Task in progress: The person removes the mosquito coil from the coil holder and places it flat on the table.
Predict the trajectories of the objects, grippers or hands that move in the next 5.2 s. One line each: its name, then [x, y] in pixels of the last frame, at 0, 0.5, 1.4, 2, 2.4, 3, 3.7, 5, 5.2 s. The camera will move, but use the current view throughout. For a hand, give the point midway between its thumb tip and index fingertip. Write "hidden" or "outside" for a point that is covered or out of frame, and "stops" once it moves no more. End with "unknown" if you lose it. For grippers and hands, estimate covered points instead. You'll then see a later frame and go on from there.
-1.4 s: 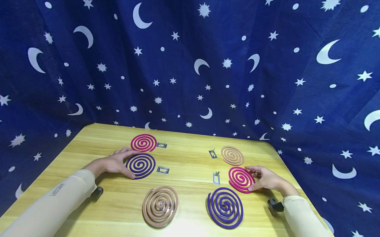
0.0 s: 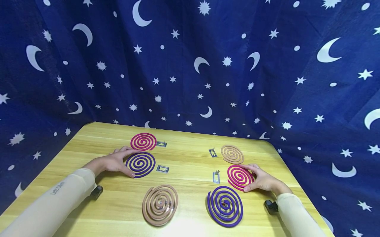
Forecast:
tan mosquito coil: [160, 205] [160, 205] [160, 205] [160, 205] [160, 205] [160, 205] [160, 203] [161, 201] [157, 197]
left hand: [140, 165] [139, 164] [139, 161] [151, 172] [156, 190] [159, 206] [159, 205] [159, 203] [155, 198]

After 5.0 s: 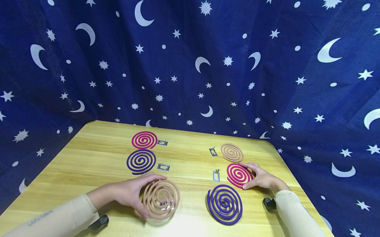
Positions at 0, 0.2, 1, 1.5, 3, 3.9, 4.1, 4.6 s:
tan mosquito coil: [161, 199] [158, 195] [143, 192] [139, 192] stops
left hand: [160, 200] [156, 195] [142, 193] [137, 195] [141, 193] stops
right hand: [247, 177] [247, 177] [247, 178] [247, 178] [246, 177] [247, 176] [247, 176] [240, 191]

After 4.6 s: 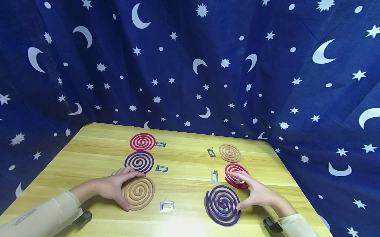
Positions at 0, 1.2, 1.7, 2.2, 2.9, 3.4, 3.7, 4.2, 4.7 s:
purple mosquito coil: [223, 205] [223, 205] [223, 205] [222, 203] [223, 201] [226, 201] [231, 202] [243, 205] [244, 208]
right hand: [238, 191] [234, 208] [233, 207] [232, 205] [234, 203] [237, 203] [242, 204] [253, 207] [255, 209]

